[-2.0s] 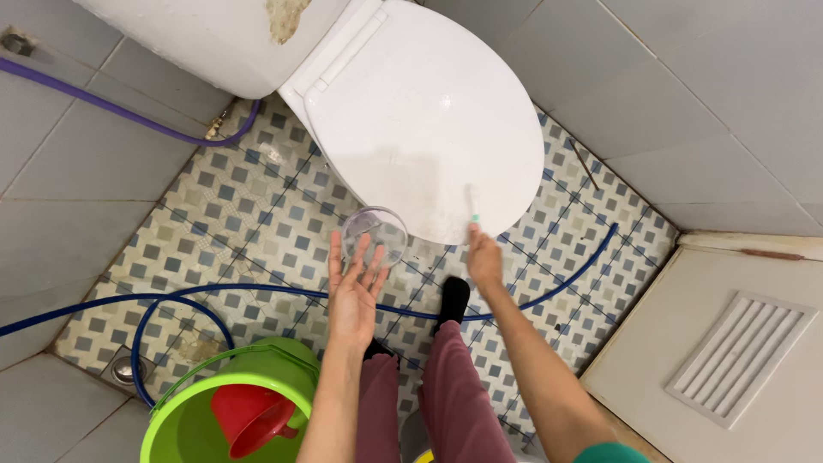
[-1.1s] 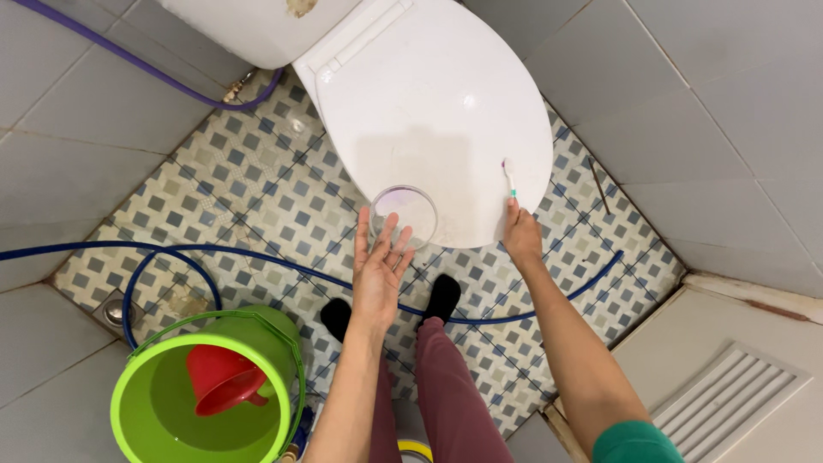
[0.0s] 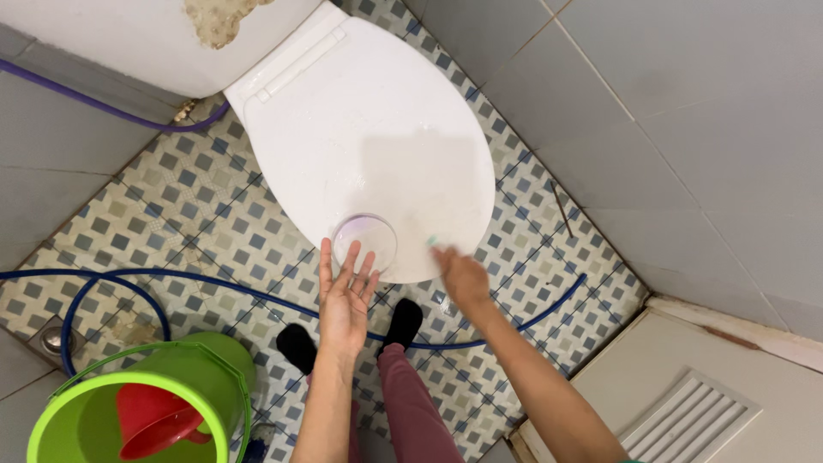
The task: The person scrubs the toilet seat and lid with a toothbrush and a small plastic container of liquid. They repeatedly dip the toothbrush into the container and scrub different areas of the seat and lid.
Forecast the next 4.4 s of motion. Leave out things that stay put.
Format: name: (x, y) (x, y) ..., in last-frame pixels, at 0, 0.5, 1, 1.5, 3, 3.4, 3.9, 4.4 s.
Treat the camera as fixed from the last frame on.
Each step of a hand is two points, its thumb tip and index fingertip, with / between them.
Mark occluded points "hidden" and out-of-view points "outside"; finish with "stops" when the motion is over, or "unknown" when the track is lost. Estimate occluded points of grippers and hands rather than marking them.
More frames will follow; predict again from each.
white and green toothbrush: (432, 240) (453, 233) (463, 238) (492, 219) (517, 180) (509, 164) (524, 163) (501, 179)
small clear plastic container: (364, 246) (387, 229) (401, 222) (420, 206) (412, 155) (398, 141) (392, 134) (378, 135)
left hand: (345, 266)/(326, 240) (369, 250)/(349, 224) (383, 240)/(364, 216) (402, 222)/(381, 198) (391, 172)/(377, 143) (378, 157)/(363, 130) (370, 148)/(357, 122) (354, 149)/(345, 123)
right hand: (437, 253)/(449, 263) (461, 239)/(473, 246) (472, 242)/(484, 244) (494, 224)/(506, 221) (520, 181)/(532, 179) (512, 165)/(530, 168) (526, 159)/(545, 170) (502, 182)/(521, 181)

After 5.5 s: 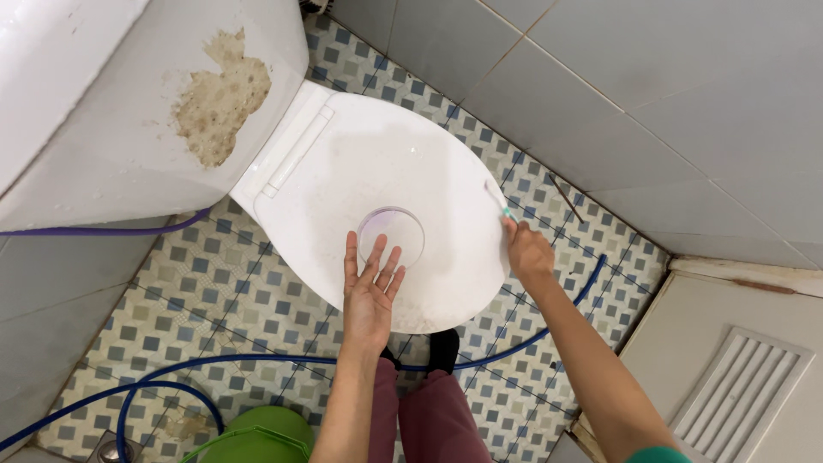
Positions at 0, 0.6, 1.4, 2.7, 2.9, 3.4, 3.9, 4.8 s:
white and green toothbrush: (507, 212) (473, 221) (495, 200) (452, 278) (504, 230) (486, 247) (476, 263) (466, 309)
small clear plastic container: (391, 239) (396, 226) (384, 220) (398, 281) (392, 286) (365, 309) (352, 322) (332, 358)
left hand: (372, 260)/(353, 232) (375, 247)/(359, 217) (364, 242)/(346, 214) (381, 311)/(354, 282) (379, 317)/(349, 290) (352, 340)/(323, 313) (334, 354)/(309, 324) (315, 391)/(292, 357)
right hand: (500, 225)/(515, 235) (474, 236)/(487, 251) (490, 209)/(499, 233) (461, 285)/(478, 285) (504, 242)/(515, 258) (491, 260)/(498, 264) (474, 273)/(479, 283) (467, 319)/(476, 319)

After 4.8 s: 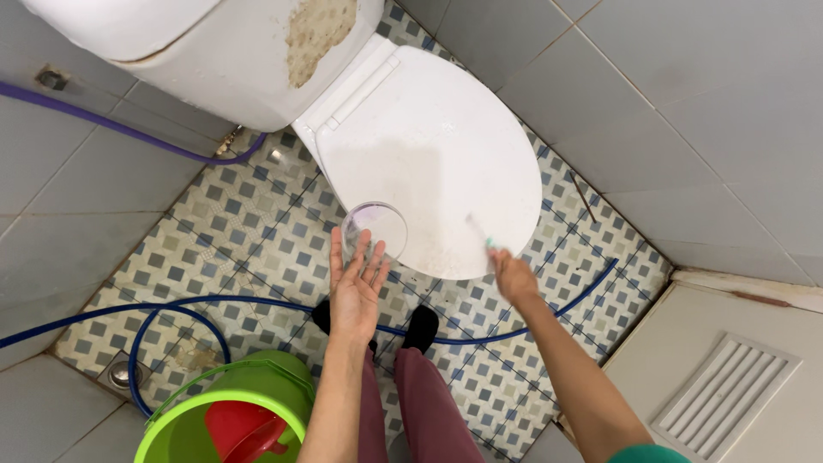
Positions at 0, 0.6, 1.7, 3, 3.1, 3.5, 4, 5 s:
white and green toothbrush: (490, 242) (484, 228) (404, 239) (415, 248) (431, 219) (423, 231) (424, 224) (403, 206)
small clear plastic container: (374, 233) (365, 239) (290, 237) (258, 220) (257, 221) (256, 221) (273, 214) (272, 223)
left hand: (357, 255)/(337, 229) (346, 262)/(327, 236) (266, 256)/(252, 231) (237, 241)/(223, 218) (236, 241)/(222, 220) (235, 242)/(221, 222) (253, 237)/(238, 217) (253, 247)/(235, 226)
right hand: (491, 248)/(497, 255) (485, 235)/(489, 248) (406, 248)/(415, 263) (415, 252)/(432, 257) (429, 228)/(442, 242) (422, 237)/(439, 235) (423, 233)/(440, 226) (403, 213)/(419, 202)

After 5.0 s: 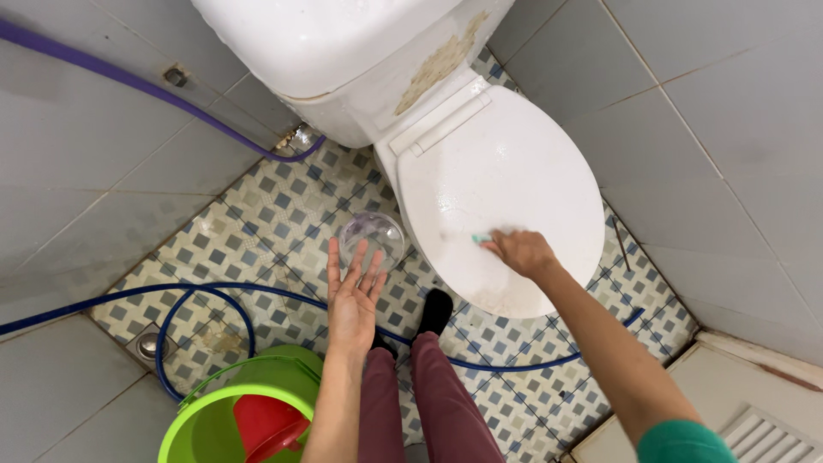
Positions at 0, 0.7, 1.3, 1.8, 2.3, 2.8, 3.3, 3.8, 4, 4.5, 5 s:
white and green toothbrush: (477, 238) (491, 225) (509, 241) (528, 230) (535, 206) (549, 187) (547, 169) (557, 159) (578, 174) (567, 168) (549, 167)
small clear plastic container: (372, 243) (432, 224) (479, 216) (500, 205) (517, 188) (539, 168) (528, 163) (521, 166) (510, 167) (497, 168) (481, 164)
left hand: (354, 266)/(334, 239) (413, 245)/(394, 219) (460, 235)/(440, 207) (482, 222)/(462, 195) (502, 203)/(479, 177) (524, 181)/(501, 158) (513, 177)/(492, 155) (506, 181)/(485, 157) (494, 184)/(474, 160) (480, 186)/(460, 161) (467, 183)/(445, 159)
right hand: (479, 246)/(491, 236) (494, 235)/(503, 245) (517, 249)/(524, 258) (536, 240)/(543, 244) (542, 215)/(546, 224) (554, 200)/(559, 211) (552, 183)/(557, 195) (561, 168)/(563, 185) (584, 183)/(587, 200) (571, 175)/(576, 195) (559, 171)/(565, 187)

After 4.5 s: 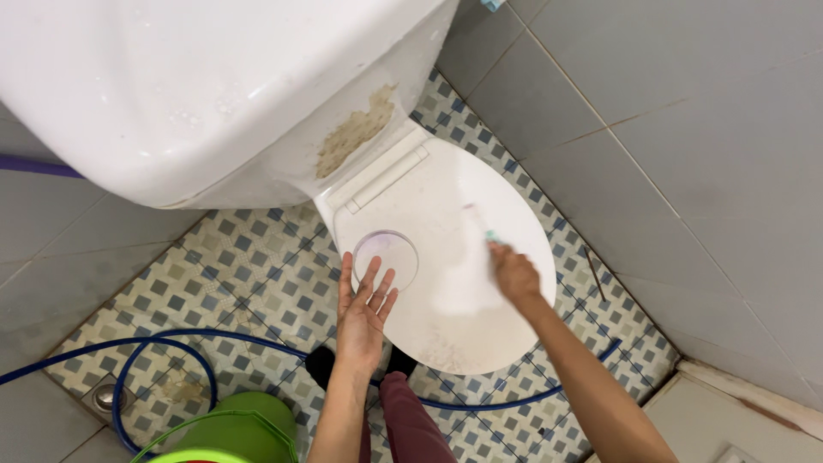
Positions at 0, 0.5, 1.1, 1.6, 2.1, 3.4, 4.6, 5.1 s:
white and green toothbrush: (490, 235) (470, 235) (484, 202) (417, 234) (376, 263) (379, 298) (359, 298) (395, 296)
small clear plastic container: (386, 261) (370, 257) (349, 262) (307, 280) (286, 307) (229, 348) (270, 349) (290, 373)
left hand: (364, 284)/(349, 252) (351, 280)/(334, 250) (328, 286)/(311, 260) (287, 306)/(270, 281) (265, 331)/(252, 304) (213, 373)/(203, 340) (260, 369)/(243, 339) (279, 397)/(259, 368)
right hand: (492, 245)/(502, 262) (478, 242)/(488, 254) (485, 213)/(498, 230) (424, 242)/(443, 242) (384, 269)/(405, 260) (394, 306)/(385, 285) (366, 308)/(378, 297) (400, 294)/(404, 288)

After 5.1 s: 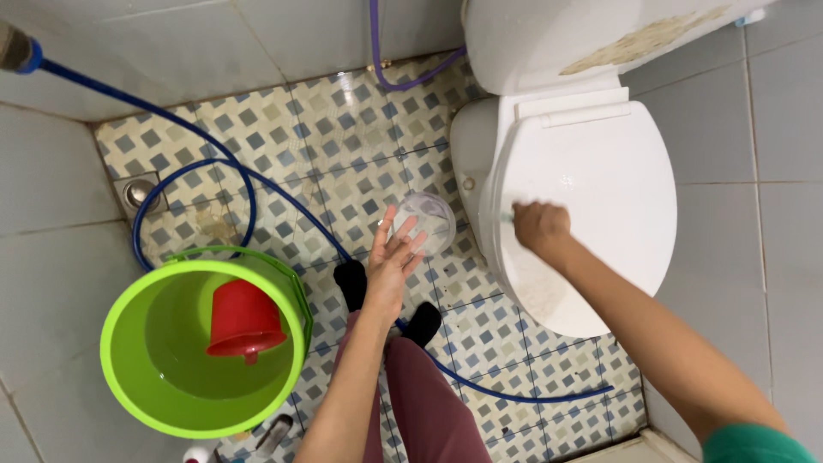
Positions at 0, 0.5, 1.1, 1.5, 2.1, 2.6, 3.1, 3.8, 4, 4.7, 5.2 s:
white and green toothbrush: (511, 217) (519, 195) (536, 121) (529, 145) (518, 155) (504, 190) (502, 202) (508, 264) (505, 231) (503, 268) (507, 267)
small clear plastic container: (424, 224) (444, 235) (455, 218) (462, 221) (459, 230) (441, 254) (428, 265) (412, 271) (414, 273) (425, 284) (426, 293)
left hand: (410, 238)/(392, 208) (431, 251)/(411, 222) (445, 236)/(423, 204) (453, 238)/(432, 206) (452, 246)/(429, 217) (427, 273)/(406, 241) (415, 284)/(395, 250) (400, 289)/(381, 253) (400, 292)/(384, 256) (410, 301)/(398, 263) (410, 307)/(399, 270)
right hand: (522, 216)/(520, 215) (525, 194)/(531, 191) (546, 132)/(557, 131) (539, 150)/(543, 148) (534, 163)/(531, 158) (522, 199)/(519, 191) (517, 213)/(522, 216) (522, 267)/(524, 269) (519, 233)/(521, 234) (509, 277)/(518, 285) (516, 280)/(524, 286)

